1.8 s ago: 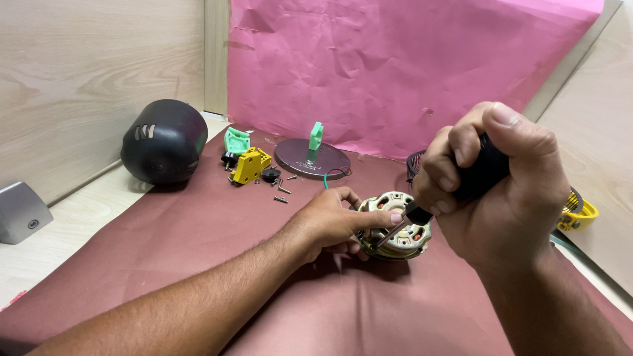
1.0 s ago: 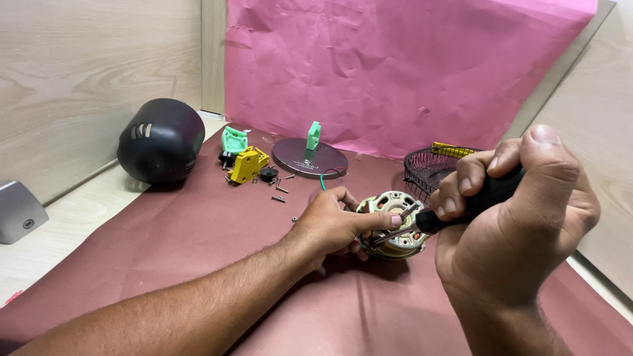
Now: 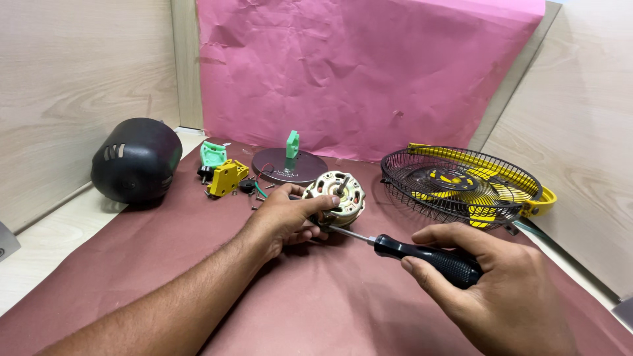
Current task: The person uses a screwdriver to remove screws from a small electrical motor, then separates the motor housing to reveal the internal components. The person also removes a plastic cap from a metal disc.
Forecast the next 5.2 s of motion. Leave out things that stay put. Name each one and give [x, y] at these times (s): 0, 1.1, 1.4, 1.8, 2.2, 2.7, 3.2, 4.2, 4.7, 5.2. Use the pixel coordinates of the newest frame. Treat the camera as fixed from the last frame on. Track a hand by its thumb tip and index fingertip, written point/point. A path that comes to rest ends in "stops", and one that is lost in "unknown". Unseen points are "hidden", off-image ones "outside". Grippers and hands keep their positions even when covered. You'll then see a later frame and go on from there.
round metal fan motor: [333, 200] [340, 203] [341, 203] [345, 206] [348, 208] [353, 210] [353, 206] [354, 206] [351, 202] [350, 200]
black-handled screwdriver: [401, 250] [408, 256] [407, 257] [411, 273] [406, 281] [401, 281] [399, 278] [400, 280] [408, 264] [409, 245]
left hand: [336, 200]/[314, 199] [343, 207]/[316, 194] [345, 209]/[317, 194] [349, 217]/[322, 196] [355, 214]/[318, 193] [358, 215]/[321, 202] [351, 201]/[315, 198] [370, 206]/[330, 189] [365, 194]/[327, 195] [362, 190]/[328, 197]
right hand: [410, 258]/[419, 236] [424, 256]/[428, 246] [435, 259]/[426, 252] [445, 268]/[414, 294] [441, 281]/[413, 303] [431, 277]/[404, 300] [430, 274]/[401, 297] [421, 287]/[401, 274] [425, 296]/[409, 262] [438, 270]/[432, 247]

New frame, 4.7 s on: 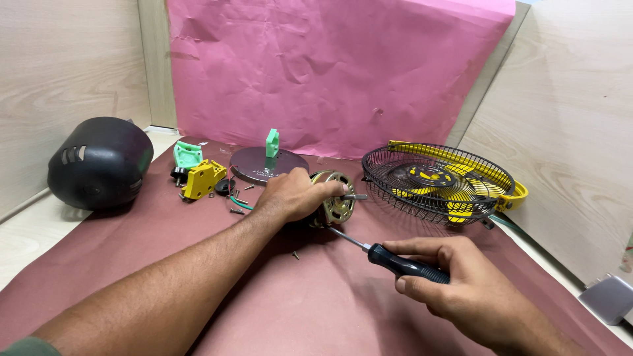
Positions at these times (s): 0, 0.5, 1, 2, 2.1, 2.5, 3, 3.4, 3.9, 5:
round metal fan motor: [330, 200] [329, 197] [326, 196] [323, 199] [327, 201] [332, 215] [326, 209] [322, 209] [325, 209] [326, 213]
black-handled screwdriver: [388, 260] [388, 241] [391, 238] [389, 207] [389, 200] [370, 172] [341, 162] [328, 158] [338, 145] [329, 156]
left hand: [344, 191]/[306, 193] [341, 187]/[307, 195] [335, 183]/[306, 195] [334, 180]/[314, 203] [339, 181]/[324, 204] [346, 184]/[325, 208] [323, 182]/[305, 176] [295, 190]/[280, 211] [317, 245]/[322, 181] [306, 247]/[324, 206]
right hand: [405, 290]/[389, 257] [417, 264]/[411, 242] [409, 257]/[403, 246] [421, 211]/[396, 197] [414, 197]/[403, 167] [387, 131]/[397, 114] [324, 124]/[340, 107] [304, 117]/[322, 101] [323, 98]/[336, 88] [329, 118]/[329, 82]

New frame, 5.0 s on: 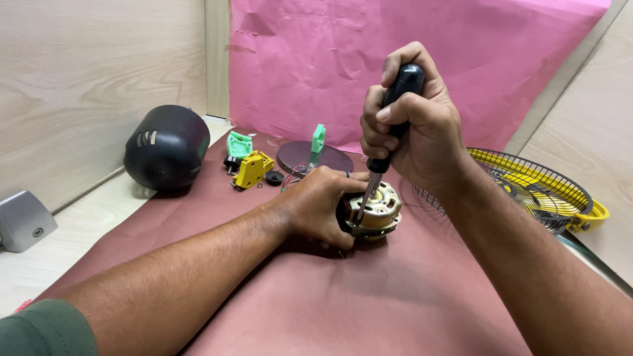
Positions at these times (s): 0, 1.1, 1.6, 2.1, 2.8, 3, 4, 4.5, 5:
left hand: [349, 243]/[370, 204] [347, 243]/[371, 188] stops
right hand: [387, 115]/[390, 79] [427, 70]/[413, 87] [432, 53]/[419, 103] [372, 97]/[382, 60] [371, 110]/[378, 63] [381, 114]/[376, 64] [389, 100]/[390, 61] [393, 95]/[398, 61] [398, 92]/[401, 65]

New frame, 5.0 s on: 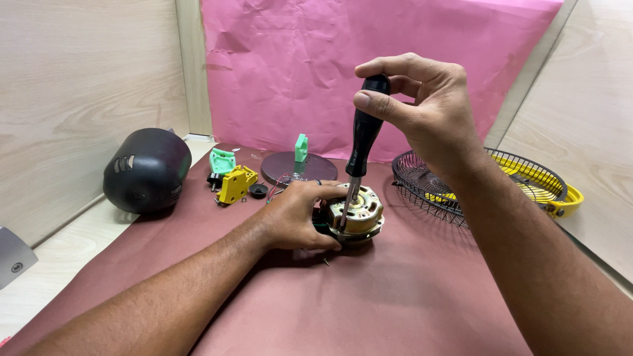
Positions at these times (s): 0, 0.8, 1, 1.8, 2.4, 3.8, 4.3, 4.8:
right hand: [361, 100]/[361, 74] [372, 97]/[364, 71] [366, 95]/[360, 73] [373, 94]/[367, 74] [369, 95]/[366, 78] [375, 100]/[365, 65] [390, 98]/[372, 64] [382, 96]/[372, 66]

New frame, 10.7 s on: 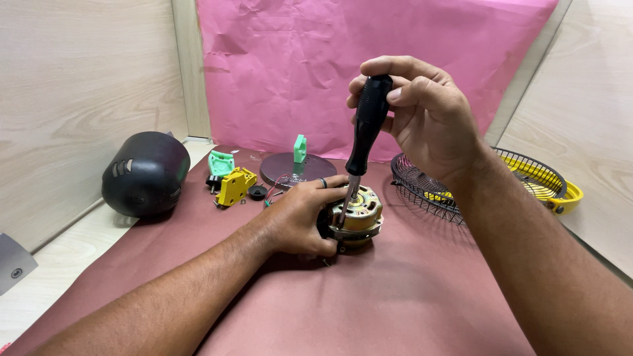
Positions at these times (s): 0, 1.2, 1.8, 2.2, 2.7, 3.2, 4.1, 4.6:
black-handled screwdriver: [361, 151] [360, 137] [359, 146] [360, 143] [365, 142] [368, 142] [377, 143] [362, 141]
right hand: [387, 99]/[370, 70] [361, 103]/[368, 45] [355, 111]/[355, 61] [358, 107]/[360, 59] [357, 105]/[372, 63] [354, 102]/[381, 68] [355, 94]/[405, 73] [355, 96]/[376, 69]

